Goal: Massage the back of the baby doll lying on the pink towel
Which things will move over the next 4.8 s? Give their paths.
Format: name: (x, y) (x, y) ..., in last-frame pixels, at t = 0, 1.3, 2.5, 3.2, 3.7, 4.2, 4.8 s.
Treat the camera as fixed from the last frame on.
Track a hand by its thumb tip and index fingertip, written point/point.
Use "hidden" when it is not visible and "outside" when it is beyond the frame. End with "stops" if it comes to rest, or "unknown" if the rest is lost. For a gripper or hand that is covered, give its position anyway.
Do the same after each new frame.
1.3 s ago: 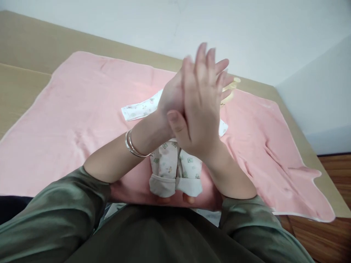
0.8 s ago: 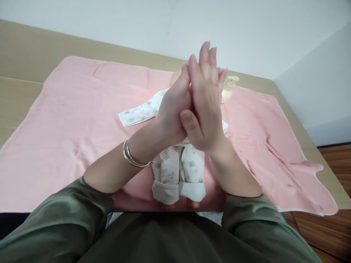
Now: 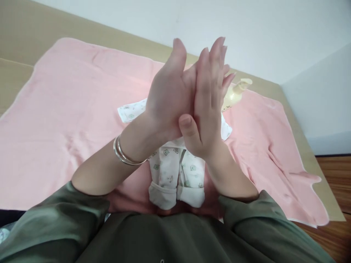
baby doll in white patterned pajamas: (175, 155) (175, 155) (181, 133) (175, 136) (180, 134) stops
left hand: (176, 35)/(244, 59) (202, 105)/(206, 80) (175, 100)/(181, 90) (173, 100)/(180, 91) (175, 101)/(180, 91) (176, 93)/(181, 89) (175, 97)/(179, 90)
right hand: (163, 105)/(183, 38) (182, 113)/(174, 79) (190, 100)/(193, 89) (180, 113)/(175, 98) (188, 102)/(191, 89) (189, 99)/(189, 88) (188, 99)/(192, 88)

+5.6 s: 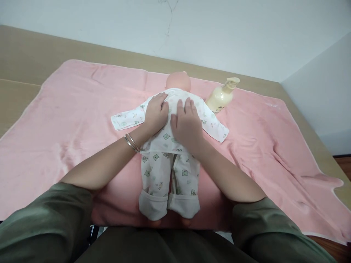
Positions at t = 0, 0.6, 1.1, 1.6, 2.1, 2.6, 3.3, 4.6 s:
left hand: (165, 103)/(170, 94) (169, 104)/(173, 95) (170, 101)/(173, 98) (172, 103)/(174, 104) (172, 104)/(174, 103) (172, 104)/(173, 98) (172, 104)/(173, 100) (171, 101)/(170, 102)
right hand: (174, 114)/(179, 100) (177, 108)/(182, 96) (181, 101)/(184, 95) (181, 99)/(184, 96) (180, 101)/(184, 97) (178, 102)/(184, 96) (179, 101)/(184, 97) (177, 106)/(182, 94)

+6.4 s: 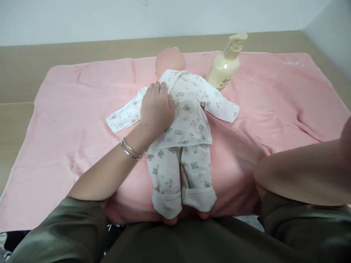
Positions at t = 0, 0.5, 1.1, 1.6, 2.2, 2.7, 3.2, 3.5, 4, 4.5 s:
baby doll in white patterned pajamas: (180, 128) (181, 128) (176, 130) (175, 131) (176, 133) (176, 133) (178, 133) (174, 132) stops
left hand: (168, 95)/(167, 84) (167, 94)/(167, 83) (164, 87)/(161, 81) (164, 88)/(162, 87) (163, 85)/(166, 90) (166, 91)/(168, 89) (169, 94)/(165, 84) (160, 83)/(161, 86) (160, 86)/(159, 84) (164, 87)/(164, 89)

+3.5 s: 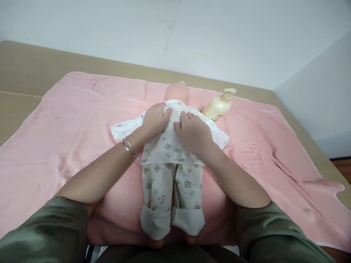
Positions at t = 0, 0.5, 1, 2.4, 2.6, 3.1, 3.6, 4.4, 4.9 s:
left hand: (169, 106)/(168, 108) (169, 109)/(166, 106) (172, 110)/(170, 111) (173, 111)/(174, 107) (176, 117)/(176, 110) (170, 111)/(173, 109) (171, 114)/(173, 114) (174, 118)/(173, 113) (172, 122)/(175, 122)
right hand: (176, 120)/(180, 114) (178, 111)/(181, 108) (177, 120)/(180, 116) (179, 114)/(180, 107) (181, 110)/(184, 106) (179, 116)/(180, 106) (178, 115)/(182, 103) (181, 119)/(184, 109) (182, 115)/(182, 108)

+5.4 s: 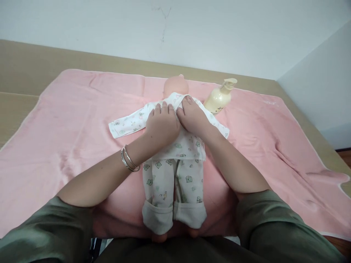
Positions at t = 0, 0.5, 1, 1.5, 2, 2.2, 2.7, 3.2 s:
left hand: (174, 116)/(172, 105) (171, 110)/(173, 103) (166, 107)/(172, 103) stops
right hand: (181, 106)/(182, 99) (181, 109)/(179, 107) (177, 115)/(174, 102) (180, 105)/(177, 87) (173, 111)/(173, 93) (179, 106)/(177, 79) (174, 112)/(169, 96) (171, 115)/(166, 103)

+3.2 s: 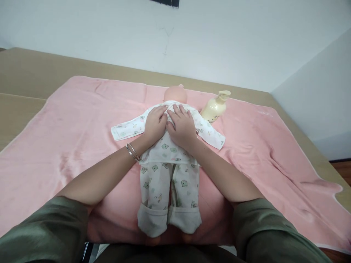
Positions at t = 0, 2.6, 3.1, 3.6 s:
baby doll in white patterned pajamas: (169, 150) (174, 139) (175, 141) (177, 139)
left hand: (165, 113)/(171, 108) (57, 226)/(49, 243) (60, 225)/(44, 249) (44, 243)/(45, 258)
right hand: (170, 121)/(166, 110) (169, 119)/(167, 108) (170, 119)/(171, 108) (171, 118)/(173, 108)

